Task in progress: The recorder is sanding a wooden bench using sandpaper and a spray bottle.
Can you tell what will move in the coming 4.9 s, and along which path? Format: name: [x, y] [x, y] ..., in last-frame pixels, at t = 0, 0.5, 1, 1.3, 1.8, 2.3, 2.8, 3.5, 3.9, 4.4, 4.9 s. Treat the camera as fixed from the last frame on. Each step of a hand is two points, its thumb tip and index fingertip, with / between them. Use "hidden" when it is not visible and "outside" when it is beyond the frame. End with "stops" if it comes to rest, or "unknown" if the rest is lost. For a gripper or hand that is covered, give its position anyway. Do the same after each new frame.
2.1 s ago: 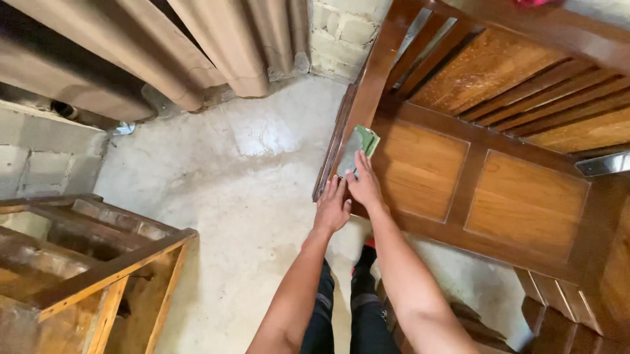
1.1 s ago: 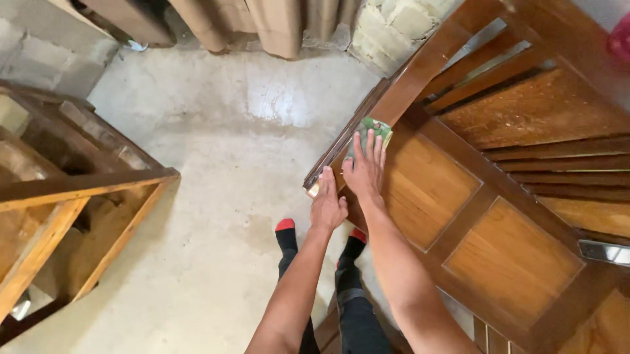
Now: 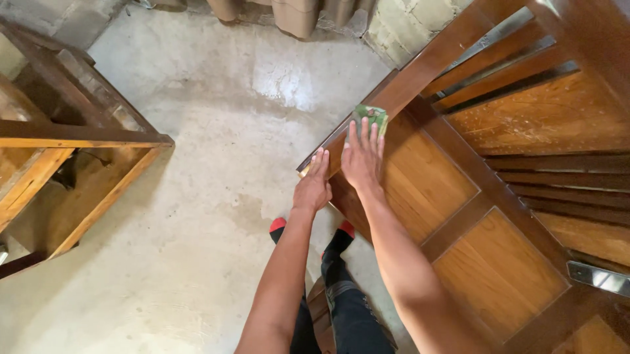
folded green and yellow sandpaper: [368, 124] [342, 147] [328, 158] [338, 142] [302, 181] [320, 170] [330, 160] [352, 132] [355, 137] [381, 116] [392, 110]
left hand: [325, 185]/[326, 151] [349, 167]/[346, 138] [340, 175]/[336, 152] [349, 163]/[345, 138] [303, 182]/[286, 181] [331, 179]/[314, 162] [347, 173]/[331, 152] [360, 160]/[360, 133] [357, 165]/[361, 139] [362, 139]/[361, 105] [345, 131]/[346, 125]
right hand: [347, 146]/[355, 121] [363, 156]/[365, 129] [354, 154]/[358, 133] [352, 154]/[361, 129] [350, 160]/[361, 133] [351, 161]/[359, 136] [357, 159]/[361, 137] [364, 156]/[366, 136] [367, 155]/[370, 142] [371, 125]/[388, 110] [379, 122]/[391, 106]

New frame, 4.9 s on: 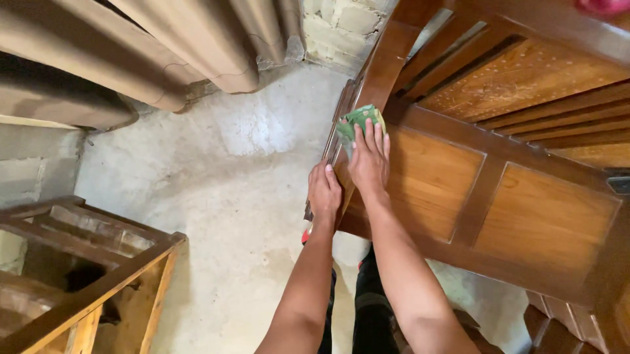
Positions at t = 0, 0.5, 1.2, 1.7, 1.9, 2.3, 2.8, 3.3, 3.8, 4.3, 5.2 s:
folded green and yellow sandpaper: [360, 128] [365, 114] [367, 108] [378, 110] [357, 135] [374, 124] [371, 138] [358, 156] [361, 149] [362, 134] [360, 133]
right hand: [354, 144]/[358, 125] [357, 134]/[362, 115] [349, 124]/[350, 104] [362, 127]/[362, 108] [343, 153]/[340, 135] [359, 140]/[361, 122] [359, 158]/[363, 139] [346, 179]/[344, 160] [347, 170]/[348, 151] [349, 154]/[352, 134] [343, 152]/[344, 129]

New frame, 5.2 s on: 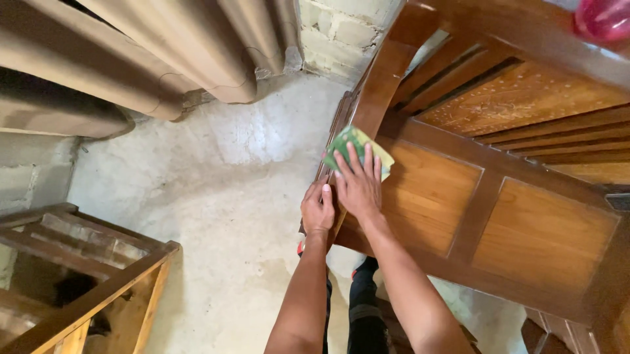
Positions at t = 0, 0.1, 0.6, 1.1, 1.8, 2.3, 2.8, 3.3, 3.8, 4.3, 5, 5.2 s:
folded green and yellow sandpaper: [357, 153] [354, 166] [352, 148] [367, 142] [363, 149] [362, 149] [355, 145] [359, 145] [359, 145] [351, 140] [348, 156] [365, 132]
left hand: [326, 185]/[326, 176] [326, 185]/[327, 176] [320, 185]/[328, 178] [319, 188]/[328, 179] [319, 189]/[328, 183] [316, 190]/[327, 182] [300, 189]/[314, 176] [331, 187]/[348, 164] [341, 165]/[381, 144] [313, 158]/[317, 149] stops
right hand: [340, 172]/[341, 149] [338, 188]/[335, 166] [333, 168]/[330, 148] [349, 162]/[349, 141] [344, 167]/[346, 145] [342, 168]/[345, 143] [352, 155]/[361, 131] [386, 185]/[367, 166] [439, 156]/[407, 134] [348, 153]/[355, 123] [339, 178]/[333, 157] [359, 150]/[361, 127]

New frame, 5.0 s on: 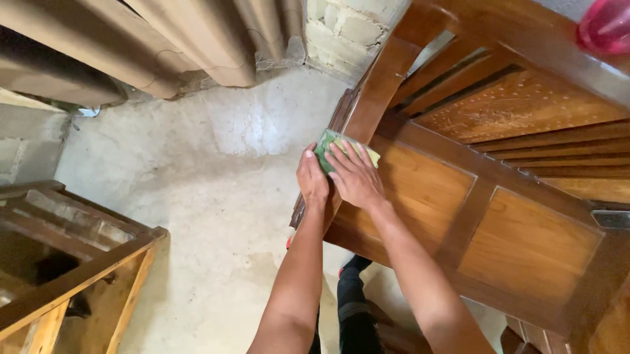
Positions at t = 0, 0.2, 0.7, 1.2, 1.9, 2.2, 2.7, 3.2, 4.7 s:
folded green and yellow sandpaper: [343, 153] [362, 130] [359, 123] [363, 124] [369, 103] [351, 137] [355, 126] [402, 63] [377, 93]
left hand: [307, 151]/[315, 143] [310, 151]/[316, 143] [312, 150]/[318, 142] [312, 150]/[318, 143] [313, 151]/[318, 146] [313, 151]/[320, 146] [314, 152]/[322, 145] [338, 123]/[338, 121] [336, 114]/[339, 112]
right hand: [332, 175]/[328, 153] [355, 148]/[359, 126] [351, 144]/[357, 121] [355, 145]/[363, 123] [355, 119]/[366, 96] [340, 159]/[340, 137] [343, 149]/[342, 126] [385, 87]/[390, 60] [367, 114]/[364, 93]

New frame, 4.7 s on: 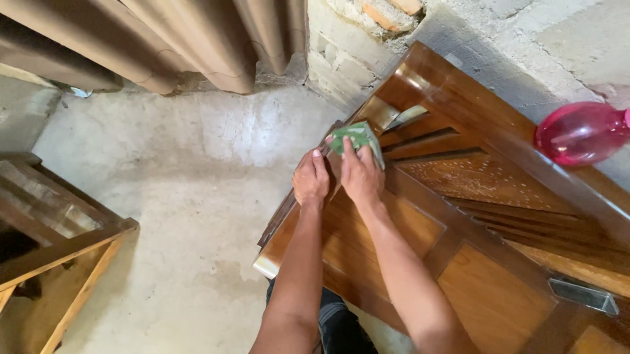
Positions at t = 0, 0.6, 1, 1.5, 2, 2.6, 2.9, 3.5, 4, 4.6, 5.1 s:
folded green and yellow sandpaper: [355, 142] [378, 108] [387, 125] [378, 138] [359, 149] [360, 140] [389, 121] [373, 136] [353, 127] [368, 118] [380, 121]
right hand: [346, 157]/[346, 136] [362, 120]/[365, 100] [375, 137]/[380, 119] [366, 150]/[372, 132] [348, 162]/[351, 142] [350, 154]/[349, 130] [380, 131]/[383, 111] [361, 146]/[366, 128] [338, 146]/[341, 125] [347, 132]/[351, 112] [361, 126]/[368, 110]

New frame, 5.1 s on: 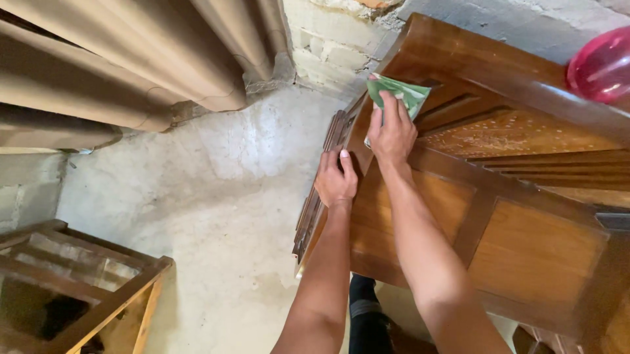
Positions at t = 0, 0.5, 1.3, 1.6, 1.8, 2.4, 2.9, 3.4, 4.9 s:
folded green and yellow sandpaper: [397, 98] [397, 95] [390, 120] [393, 94] [404, 99] [377, 146] [371, 143] [373, 121] [377, 134]
right hand: [379, 108]/[383, 91] [378, 100]/[383, 88] [375, 131]/[381, 115] [374, 108]/[377, 83] [390, 111]/[396, 90] [364, 157]/[366, 141] [359, 158]/[356, 141] [364, 134]/[359, 119] [361, 147]/[359, 132]

